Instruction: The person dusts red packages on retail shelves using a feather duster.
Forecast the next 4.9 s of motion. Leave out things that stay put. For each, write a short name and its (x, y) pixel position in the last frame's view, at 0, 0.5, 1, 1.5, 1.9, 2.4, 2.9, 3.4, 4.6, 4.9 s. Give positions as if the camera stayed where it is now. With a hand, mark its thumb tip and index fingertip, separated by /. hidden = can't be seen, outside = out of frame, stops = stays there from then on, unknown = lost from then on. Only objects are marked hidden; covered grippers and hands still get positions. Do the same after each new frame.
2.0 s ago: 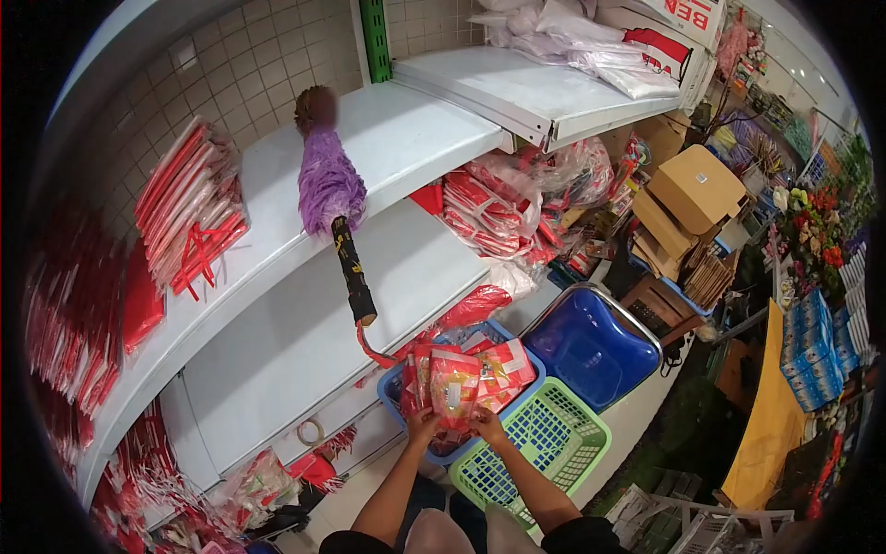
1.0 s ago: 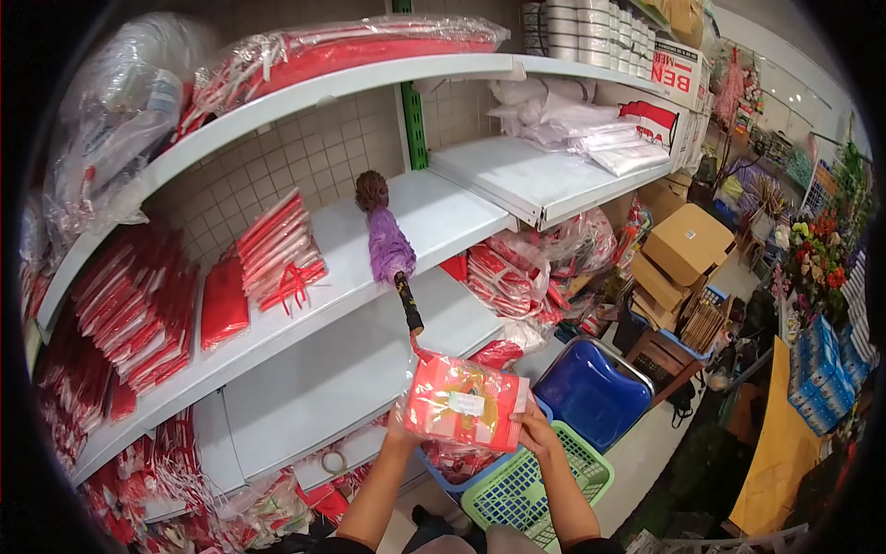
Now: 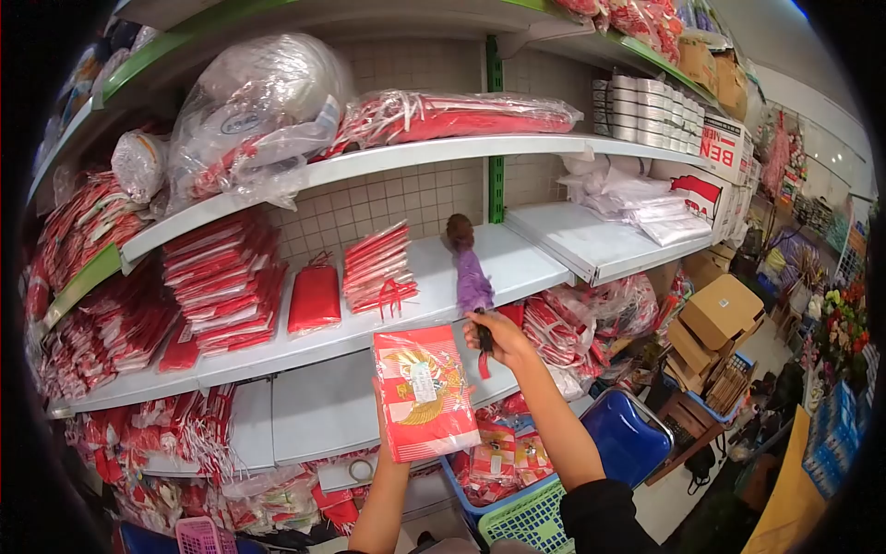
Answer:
purple and brown feather duster: (471, 277) (423, 407) (437, 380) (382, 423) (386, 434) (425, 368) (397, 437) (433, 360) (387, 367) (398, 413)
red and white flag package with gold emblem: (424, 392) (409, 385) (404, 395) (377, 384) (368, 371) (392, 396) (368, 370) hidden (423, 405) (389, 394)
left hand: (374, 385)/(406, 369) (360, 383)/(393, 363) (369, 388)/(407, 377) (333, 383)/(369, 368) (328, 377)/(363, 361) (353, 383)/(392, 372) (330, 377)/(361, 363) unknown
right hand: (473, 313)/(467, 320) (475, 465)/(478, 481) (460, 468)/(462, 484) (424, 504)/(429, 504) (431, 500)/(437, 499) (434, 471)/(436, 482) (455, 502)/(459, 500) (480, 448)/(487, 436) (410, 467)/(420, 448) (449, 489)/(456, 479)

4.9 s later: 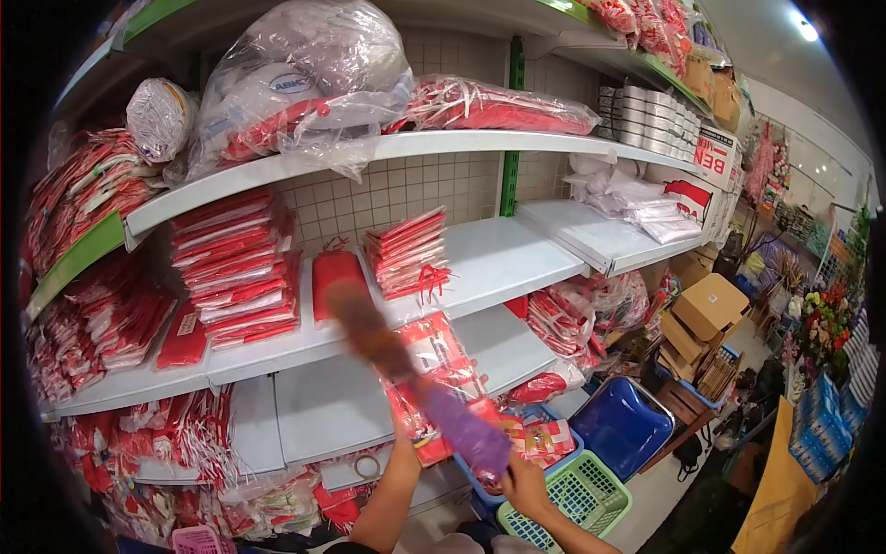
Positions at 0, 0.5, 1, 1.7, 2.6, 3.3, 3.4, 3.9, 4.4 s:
purple and brown feather duster: (436, 402) (466, 349) (415, 441) (512, 309) (536, 248) stops
red and white flag package with gold emblem: (438, 381) (437, 399) (408, 371) (432, 375) (472, 341) (483, 272) (483, 276) (476, 266) (462, 253)
left hand: (400, 384)/(437, 370) (400, 392)/(438, 377) (380, 365)/(420, 348) (394, 374)/(420, 365) (438, 301)/(473, 307) (480, 291)/(473, 280) (486, 303)/(477, 289) (491, 299)/(478, 284) (494, 273)/(470, 265)
right hand: (500, 473)/(505, 461) (504, 443)/(507, 431) (491, 487)/(496, 476) (535, 392)/(538, 383) (502, 312)/(493, 293) (508, 292)/(502, 283) (512, 300)/(508, 285) (501, 292)/(499, 278) (479, 280)/(477, 263)

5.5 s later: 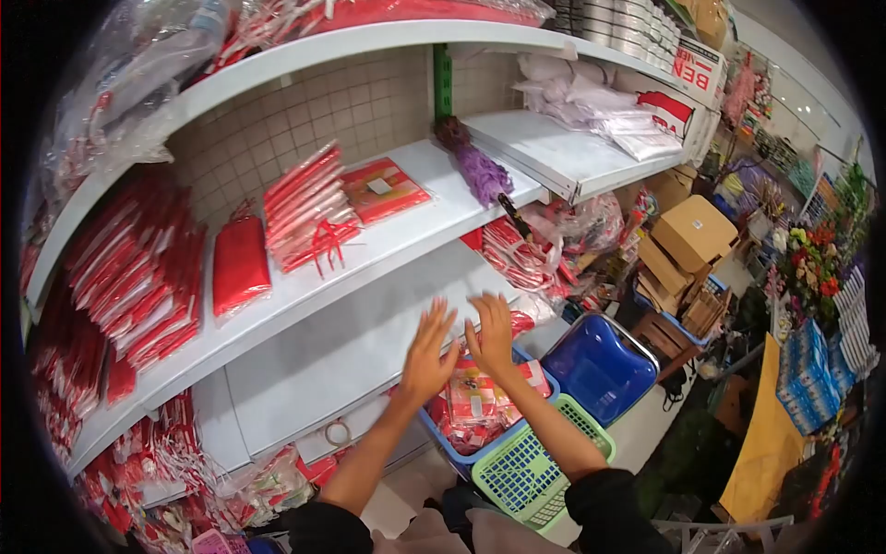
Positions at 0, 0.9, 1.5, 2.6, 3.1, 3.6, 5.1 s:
purple and brown feather duster: (479, 170) (479, 170) (479, 170) (481, 169) (391, 385) (383, 382) (410, 345)
red and white flag package with gold emblem: (471, 395) (471, 395) (477, 412) (357, 364) (330, 372) (327, 401) (316, 420)
left hand: (457, 341)/(454, 309) (465, 457)/(462, 440) (430, 416)/(436, 414) (299, 368)/(324, 347) (288, 387)/(307, 368) (286, 414)/(310, 391) (268, 422)/(291, 404)
right hand: (469, 322)/(474, 299) (488, 420)/(493, 410) (508, 415)/(504, 406) (489, 204)/(508, 190) (455, 455)/(466, 448) (450, 467)/(458, 453) (462, 444)/(474, 430)

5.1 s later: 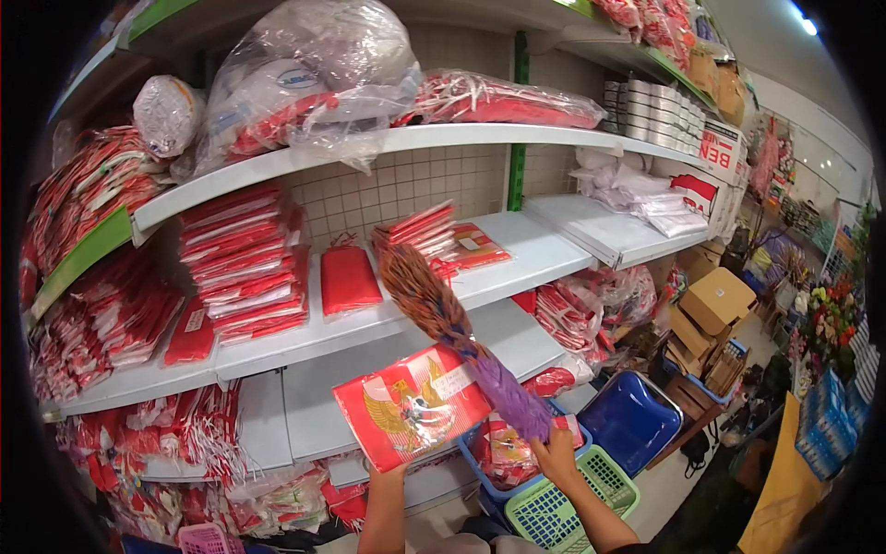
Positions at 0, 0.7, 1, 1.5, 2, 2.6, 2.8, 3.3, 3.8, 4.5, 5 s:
purple and brown feather duster: (485, 368) (487, 377) (472, 402) (476, 398) (436, 448) (509, 312) (513, 294) (403, 434) (500, 375) (477, 403) (451, 413)
red and white flag package with gold emblem: (414, 404) (428, 406) (434, 398) (440, 403) (440, 394) (471, 421) (496, 407) (446, 389) (443, 403) (432, 389) (446, 380)
left hand: (363, 405)/(389, 393) (383, 406)/(412, 392) (384, 408)/(414, 390) (382, 411)/(415, 393) (382, 404)/(409, 389) (403, 404)/(425, 396) (423, 393)/(453, 398) (419, 399)/(452, 389) (410, 399)/(443, 388) (392, 395)/(425, 381) (395, 386)/(429, 370)
right hand: (527, 440)/(536, 432) (512, 460)/(522, 457) (516, 473)/(524, 466) (517, 472)/(523, 467) (512, 475)/(519, 468) (531, 413)/(520, 409) (532, 400)/(528, 393) (473, 475)/(483, 454) (527, 458)/(534, 449) (530, 464)/(534, 451) (538, 450)/(537, 432)

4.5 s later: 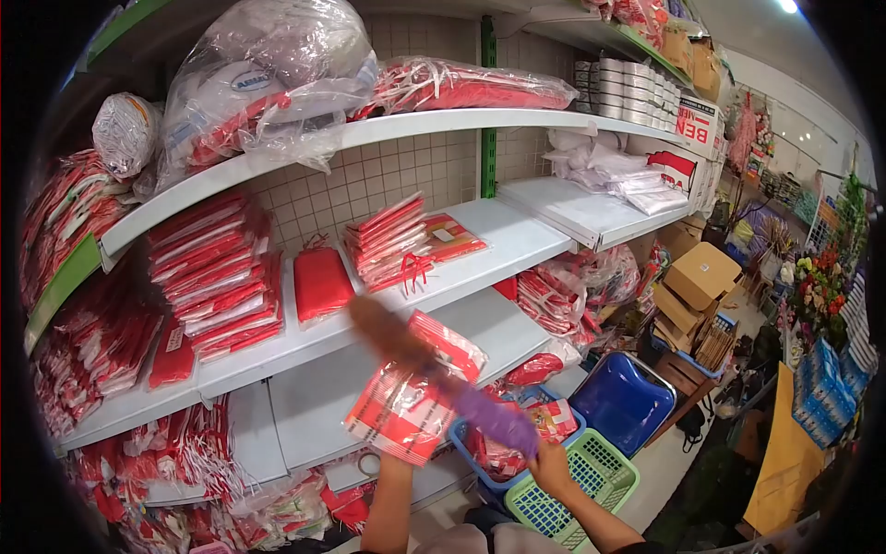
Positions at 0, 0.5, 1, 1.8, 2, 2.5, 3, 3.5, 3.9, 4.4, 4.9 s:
purple and brown feather duster: (464, 399) (437, 412) (456, 369) (527, 223) stops
red and white flag package with gold emblem: (415, 389) (428, 378) (433, 367) (439, 345) (470, 342) (509, 311) (454, 234) (461, 230) (453, 228) stops
left hand: (375, 399)/(407, 381) (377, 390)/(410, 370) (389, 377)/(421, 359) (417, 338)/(448, 325) (448, 334)/(453, 312) (431, 337)/(431, 316) (463, 274)/(449, 248) (467, 273)/(454, 255) (462, 274)/(454, 256) (451, 268)/(445, 252) (453, 282)/(451, 266)
right hand: (523, 457)/(527, 444) (530, 443)/(527, 425) (539, 412)/(543, 395) (501, 282)/(515, 258) (485, 354)/(483, 322) (538, 324)/(530, 286) (475, 216)/(478, 203) (457, 253)/(458, 239) (439, 242)/(442, 241) (438, 255)/(434, 247) (465, 252)/(462, 239)

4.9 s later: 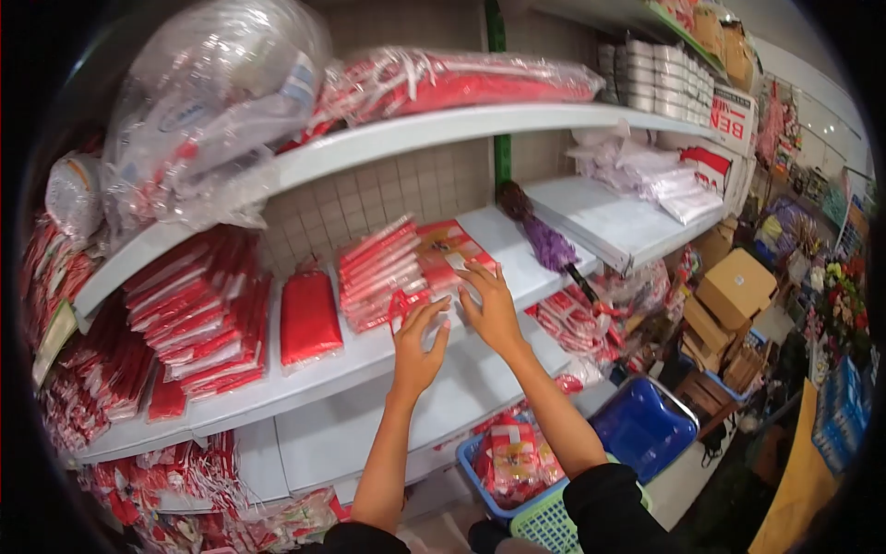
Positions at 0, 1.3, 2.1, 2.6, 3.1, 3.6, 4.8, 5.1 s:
purple and brown feather duster: (545, 241) (545, 241) (545, 241) (542, 238) (476, 377) (492, 417) (423, 477) (423, 453)
red and white flag package with gold emblem: (514, 452) (516, 451) (518, 416) (491, 403) (445, 411) (441, 451) (432, 411) (420, 434)
left hand: (447, 330)/(445, 310) (508, 466)/(506, 460) (465, 401)/(509, 391) (443, 400)/(475, 387) (406, 410)/(439, 397) (396, 446)/(433, 437) (382, 439)/(397, 426) (357, 447)/(394, 435)
right hand: (463, 291)/(461, 274) (534, 465)/(537, 458) (562, 439)/(564, 422) (563, 270)/(573, 246) (521, 473)/(529, 455) (526, 513)/(535, 507) (504, 519)/(512, 507) (495, 515)/(507, 504)

